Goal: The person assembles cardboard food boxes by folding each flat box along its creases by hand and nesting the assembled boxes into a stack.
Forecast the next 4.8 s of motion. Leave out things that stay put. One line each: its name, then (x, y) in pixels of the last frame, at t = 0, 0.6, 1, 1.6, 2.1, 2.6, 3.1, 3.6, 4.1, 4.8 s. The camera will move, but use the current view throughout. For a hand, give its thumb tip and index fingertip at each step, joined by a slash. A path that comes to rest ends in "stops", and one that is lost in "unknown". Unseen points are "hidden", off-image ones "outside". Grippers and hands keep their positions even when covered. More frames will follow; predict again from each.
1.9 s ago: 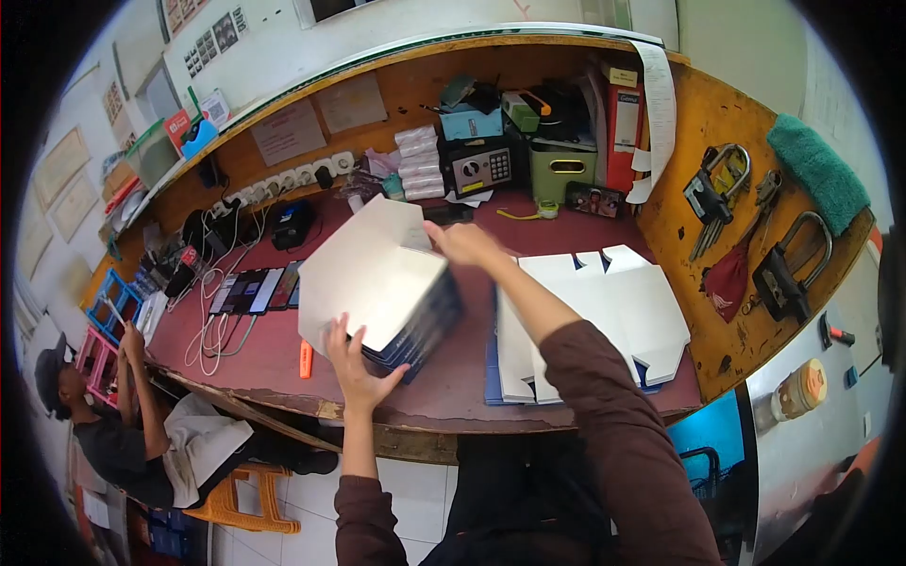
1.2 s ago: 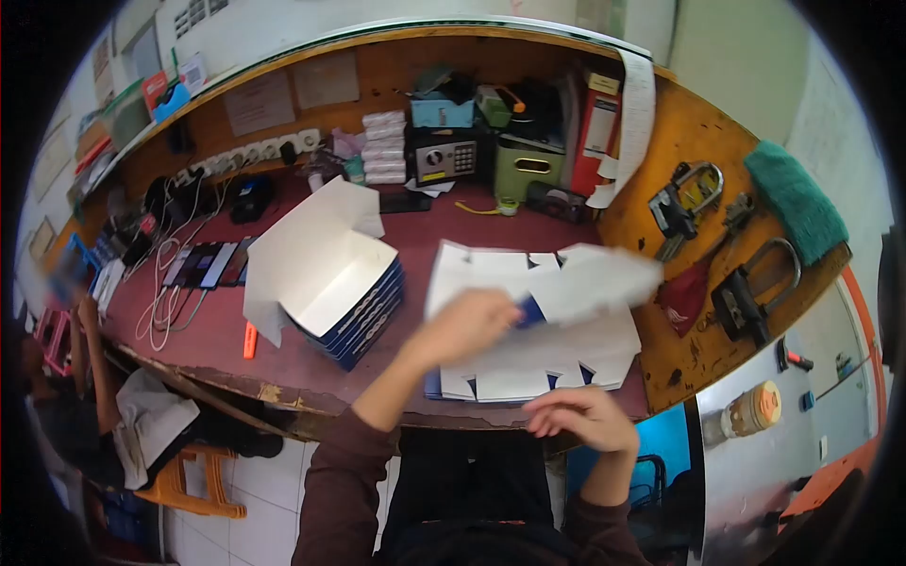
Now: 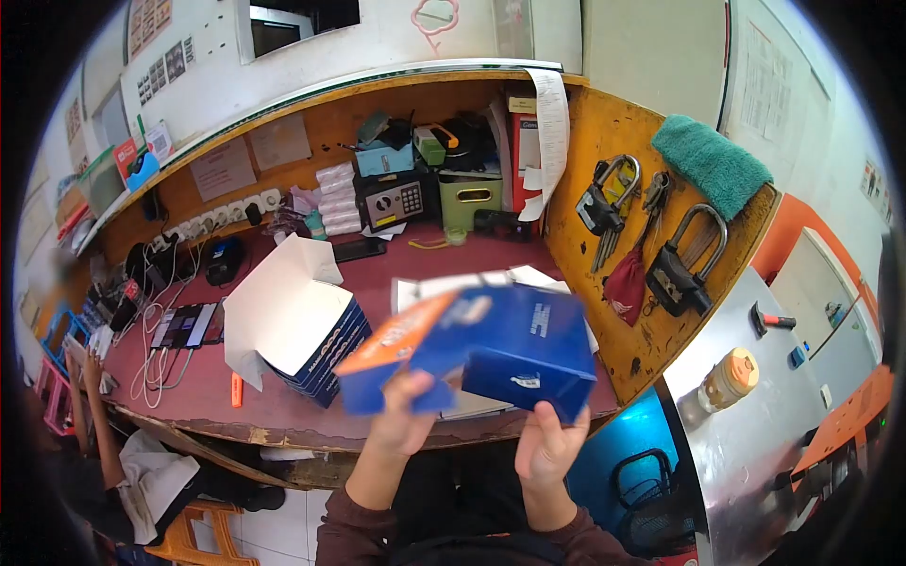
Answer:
stack of nested blue cardboard boxes: (302, 328) (302, 328) (302, 328) (302, 328) (302, 328) (302, 328) (302, 328) (302, 328) (319, 398) (325, 382)
blue and orange cardboard food box: (474, 347) (477, 406) (461, 355) (447, 328) (454, 329) (456, 365) (327, 299) (245, 299) (255, 302) (274, 304)
left hand: (430, 375)/(438, 335) (378, 374)/(407, 363) (415, 396)/(458, 388) (430, 376)/(422, 355) (431, 363)/(446, 353) (431, 378)/(440, 406) (326, 364)/(338, 350) (278, 381)/(274, 377) (280, 380)/(279, 374) (271, 373)/(269, 358)
right hand: (536, 406)/(557, 373) (555, 417)/(528, 393) (554, 395)/(548, 365) (563, 365)/(542, 343) (501, 359)/(516, 343) (455, 378)/(462, 352) (363, 400)/(365, 379) (268, 359)/(280, 348) (286, 370)/(293, 360) (282, 352)/(290, 350)

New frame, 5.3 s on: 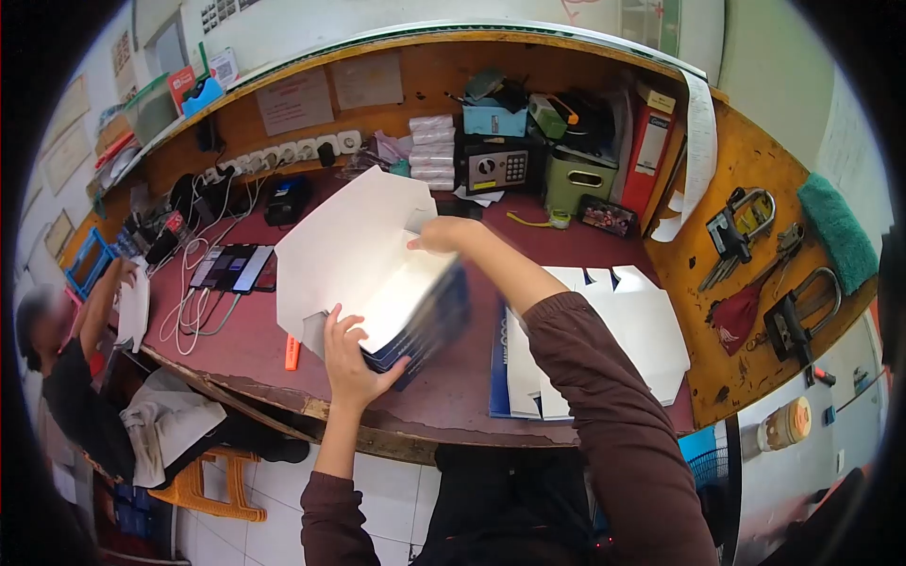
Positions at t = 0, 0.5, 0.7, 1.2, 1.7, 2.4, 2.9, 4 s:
stack of nested blue cardboard boxes: (419, 333) (404, 327) (397, 328) (394, 341) stops
blue and orange cardboard food box: (616, 323) (616, 323) (616, 323) (601, 337) (579, 214) (586, 343) (675, 380) (639, 333)
left hand: (403, 355)/(367, 335) (389, 356)/(362, 349) (383, 355)/(355, 348) (592, 406)/(594, 375) (557, 311)/(566, 311) (620, 416)/(621, 387) (617, 420)/(613, 374) (606, 436)/(610, 382)
right hand: (407, 248)/(428, 247) (465, 215)/(463, 222) (593, 278)/(563, 274) (640, 413)/(617, 414) (582, 411)/(562, 397) (681, 419)/(684, 406) (639, 459)/(678, 416) (648, 415)/(670, 388)

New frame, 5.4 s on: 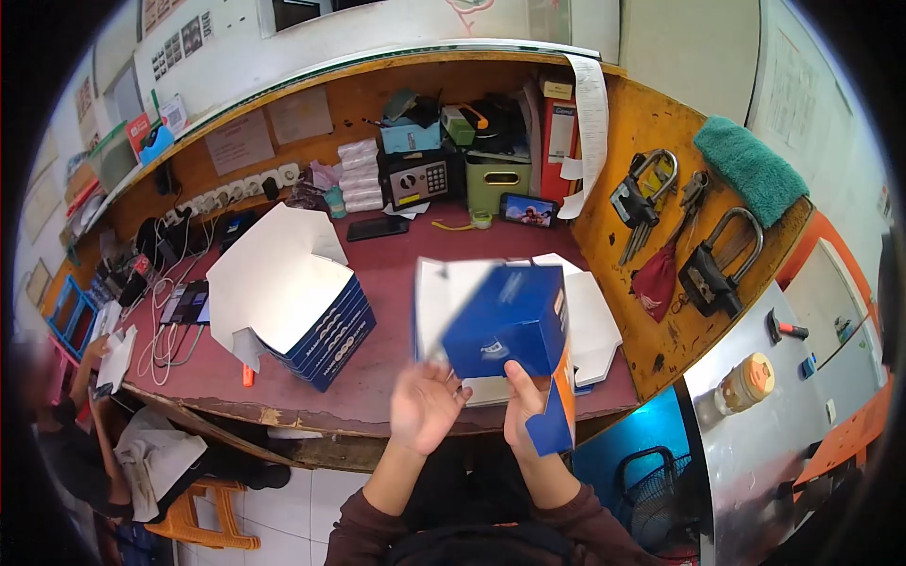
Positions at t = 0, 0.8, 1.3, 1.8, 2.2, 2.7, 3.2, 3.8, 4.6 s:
stack of nested blue cardboard boxes: (331, 342) (331, 342) (331, 342) (309, 378) (312, 369) (315, 363) (338, 329) (349, 354) (349, 354)
blue and orange cardboard food box: (517, 333) (401, 323) (228, 285) (245, 287) (255, 280) (275, 280) (293, 288) (304, 285) (304, 285)
blue and orange cardboard food box: (587, 323) (587, 323) (587, 323) (587, 323) (587, 323) (587, 323) (587, 323) (587, 323) (437, 237)
left hand: (424, 362)/(446, 360) (379, 378)/(371, 350) (270, 368)/(267, 355) (277, 363)/(281, 358) (281, 365)/(288, 356) (272, 353)/(273, 335) (326, 353)/(294, 350) (449, 383)/(431, 346) (401, 335)/(410, 318)
right hand: (512, 364)/(536, 333) (392, 408)/(394, 367) (261, 353)/(274, 335) (290, 349)/(295, 338) (275, 341)/(282, 336) (281, 332)/(299, 334) (329, 260)/(348, 256) (443, 227)/(424, 241) (490, 371)/(479, 359)

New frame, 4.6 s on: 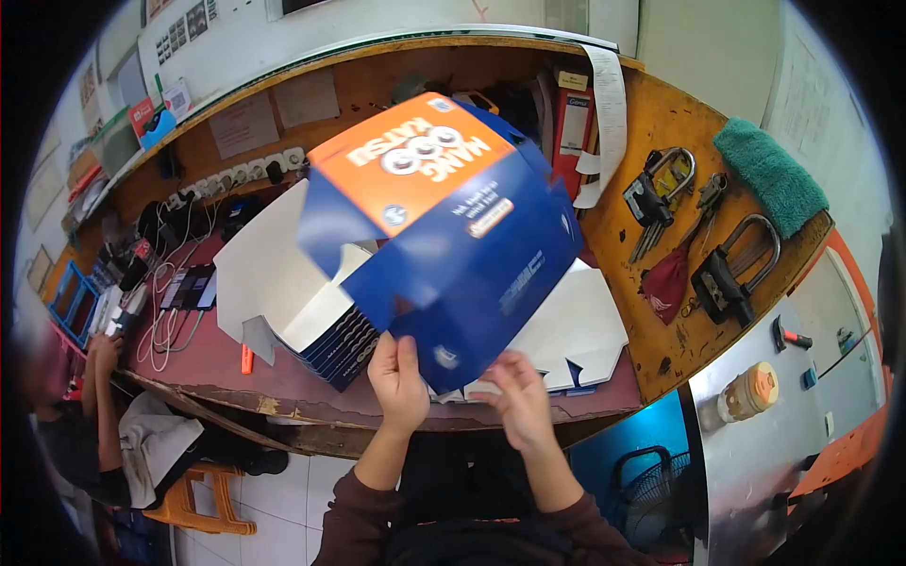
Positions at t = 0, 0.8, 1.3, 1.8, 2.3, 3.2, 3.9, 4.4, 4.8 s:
blue and orange cardboard food box: (446, 233) (453, 333) (579, 353) (595, 359) (494, 367) (562, 347) (512, 319) (499, 316) (535, 333)
left hand: (403, 332)/(413, 313) (498, 392)/(477, 355) (485, 396)/(488, 351) (449, 366)/(494, 356) (387, 369)/(404, 335) (503, 386)/(522, 362) (506, 375)/(498, 356) (507, 370)/(497, 349) (464, 367)/(469, 372)
right hand: (494, 370)/(483, 356) (566, 378)/(565, 370) (519, 451)/(561, 401) (487, 409)/(507, 386) (651, 410)/(578, 388) (574, 390)/(586, 365) (558, 373)/(572, 365) (531, 358)/(540, 346) (541, 359)/(569, 327)

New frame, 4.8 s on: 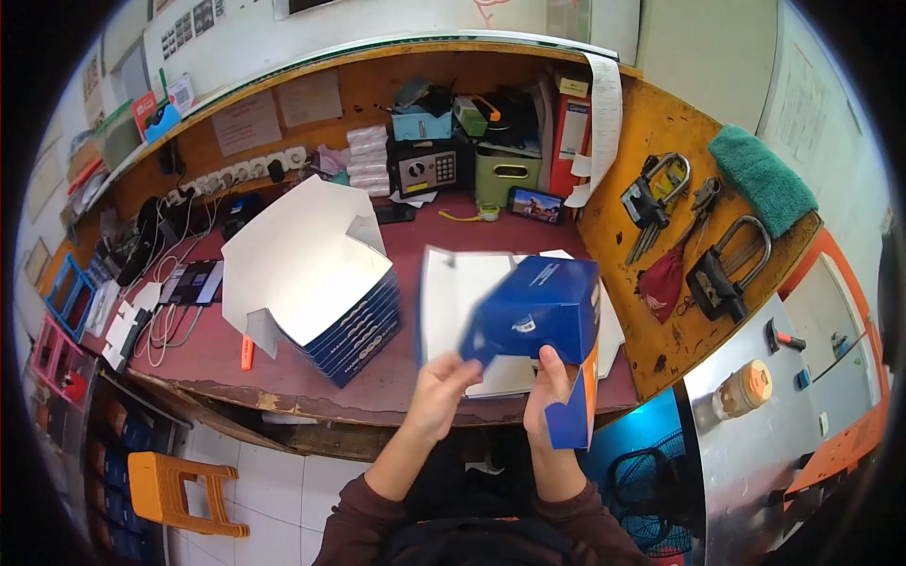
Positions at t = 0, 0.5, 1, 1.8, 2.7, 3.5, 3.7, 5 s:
stack of nested blue cardboard boxes: (354, 337) (354, 337) (354, 337) (307, 368) (345, 366) (367, 317) (344, 326) (351, 333)
blue and orange cardboard food box: (538, 325) (521, 345) (264, 258) (256, 264) (304, 254) (306, 262) (294, 260) (304, 255)
blue and orange cardboard food box: (464, 300) (464, 300) (464, 300) (464, 300) (464, 300) (464, 300) (464, 300) (478, 275)
left hand: (468, 360)/(473, 364) (482, 426)/(465, 411) (297, 358)/(288, 328) (292, 351)/(294, 347) (286, 335)/(285, 318) (335, 337)/(303, 333) (313, 342)/(285, 328) (464, 338)/(464, 314)
right hand: (544, 350)/(570, 320) (506, 351)/(520, 321) (316, 369)/(336, 354) (300, 335)/(310, 332) (301, 328)/(301, 319) (351, 230)/(374, 234) (354, 206)/(366, 218) (589, 365)/(574, 351)

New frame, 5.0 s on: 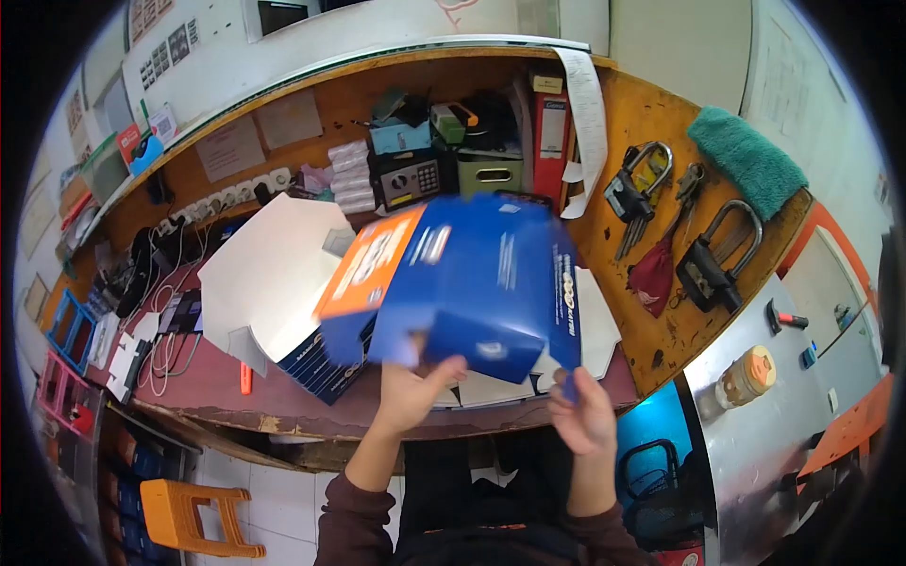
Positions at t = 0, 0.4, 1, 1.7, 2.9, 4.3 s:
blue and orange cardboard food box: (453, 290) (479, 311) (562, 334) (507, 366) (515, 337) (252, 279)
left hand: (447, 353)/(447, 328) (504, 378)/(501, 335) (441, 348)/(474, 334) (431, 388)/(480, 382) (450, 376)/(459, 374) (266, 376)/(263, 371)
right hand: (577, 371)/(562, 357) (573, 381)/(576, 368) (487, 422)/(522, 375) (558, 399)/(566, 372) (524, 364)/(545, 335) (264, 369)/(285, 353)

